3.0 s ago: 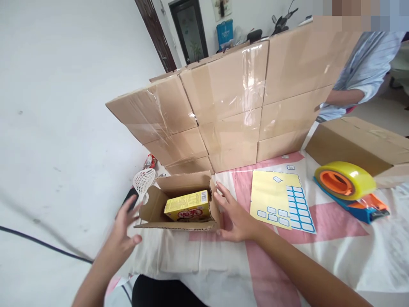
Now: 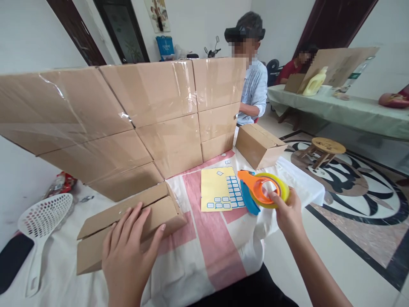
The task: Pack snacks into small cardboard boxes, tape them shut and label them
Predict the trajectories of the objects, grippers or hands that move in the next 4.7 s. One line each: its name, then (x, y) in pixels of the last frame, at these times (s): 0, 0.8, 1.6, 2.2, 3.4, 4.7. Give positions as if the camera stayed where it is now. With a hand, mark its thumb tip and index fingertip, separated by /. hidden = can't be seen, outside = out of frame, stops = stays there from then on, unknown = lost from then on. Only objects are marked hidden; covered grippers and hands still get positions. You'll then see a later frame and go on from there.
tape dispenser with yellow roll: (263, 190) (209, 226) (211, 223) (214, 213) hidden (257, 179)
strip of clear tape: hidden hidden hidden (212, 275) (179, 272) (128, 224)
left hand: (160, 225)/(148, 207) (207, 229)/(192, 215) (206, 253)/(211, 259) (211, 270)/(214, 278) (172, 269)/(170, 262) (109, 231)/(114, 202)
right hand: (270, 191)/(276, 187) (228, 251)/(226, 239) (210, 222)/(204, 220) (209, 199)/(210, 198) unknown

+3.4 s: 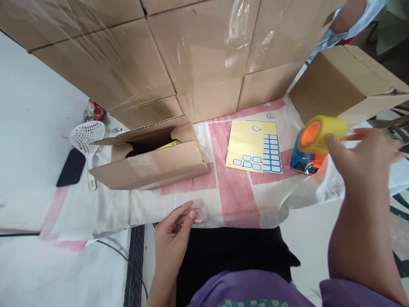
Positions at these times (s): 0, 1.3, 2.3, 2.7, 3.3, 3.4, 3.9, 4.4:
small cardboard box: (150, 159) (155, 156) (164, 155) (164, 154) (164, 155) (162, 157) (165, 155) (157, 156)
strip of clear tape: (199, 213) (147, 163) (156, 152) (158, 149) (159, 151) (158, 153) (158, 147) (155, 149)
left hand: (194, 211)/(191, 203) (133, 164)/(133, 135) (134, 165)/(149, 150) (134, 169)/(157, 156) (133, 176)/(157, 162) (134, 180)/(158, 165) (145, 171)/(161, 159) (238, 164)/(240, 151)

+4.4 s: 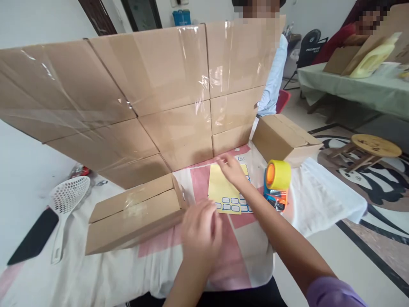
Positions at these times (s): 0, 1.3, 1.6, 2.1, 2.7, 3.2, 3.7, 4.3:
yellow sheet with a few labels: (224, 189) (225, 193) (219, 184) (221, 184) (222, 191) (223, 192) (224, 192) (226, 203)
small blue-edged label sticker: hidden (183, 197) (183, 197) (188, 190) (215, 176) stops
left hand: (210, 211)/(210, 200) (220, 187)/(209, 172) (224, 182)/(218, 171) (224, 180)/(218, 170) (220, 189)/(213, 177) (219, 189)/(214, 175) (221, 189)/(214, 173) (225, 188)/(216, 172)
right hand: (213, 159)/(214, 162) (224, 175)/(222, 176) (198, 188)/(190, 182) (193, 186)/(193, 189) (230, 167)/(226, 165) (229, 175)/(225, 170) (232, 174)/(232, 164) (222, 183)/(222, 179)

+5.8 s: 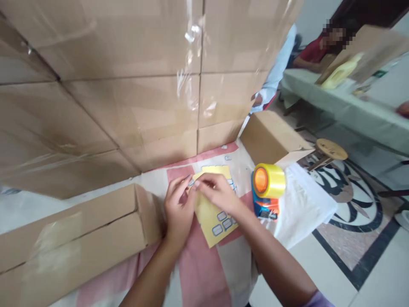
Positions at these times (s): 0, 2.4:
small cardboard box: (73, 246) (62, 301)
yellow sheet with a few labels: (213, 213) (205, 208)
small blue-edged label sticker: (191, 182) (157, 242)
right hand: (192, 185)/(192, 191) (163, 257)/(149, 201)

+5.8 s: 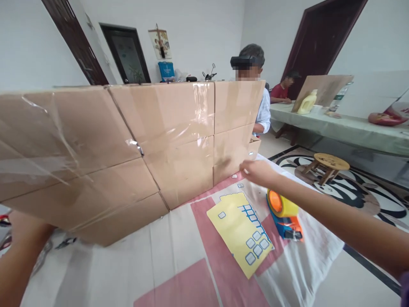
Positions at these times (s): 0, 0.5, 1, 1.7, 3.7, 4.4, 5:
red snack packet: hidden outside (33, 228) (25, 229) stops
right hand: (245, 168)/(244, 172) (232, 203)/(226, 203) (202, 248)/(200, 246) (186, 270)/(188, 272) (182, 293)/(199, 291) (183, 289)/(198, 289) (183, 289)/(198, 289)

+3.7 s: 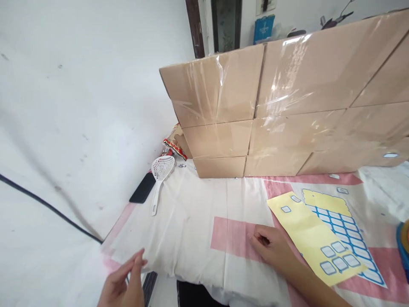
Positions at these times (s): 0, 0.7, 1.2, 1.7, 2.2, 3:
left hand: (141, 259)/(133, 257) (161, 182)/(169, 185) (178, 180)/(172, 181) (181, 172)/(178, 165) (174, 167)/(173, 167) unknown

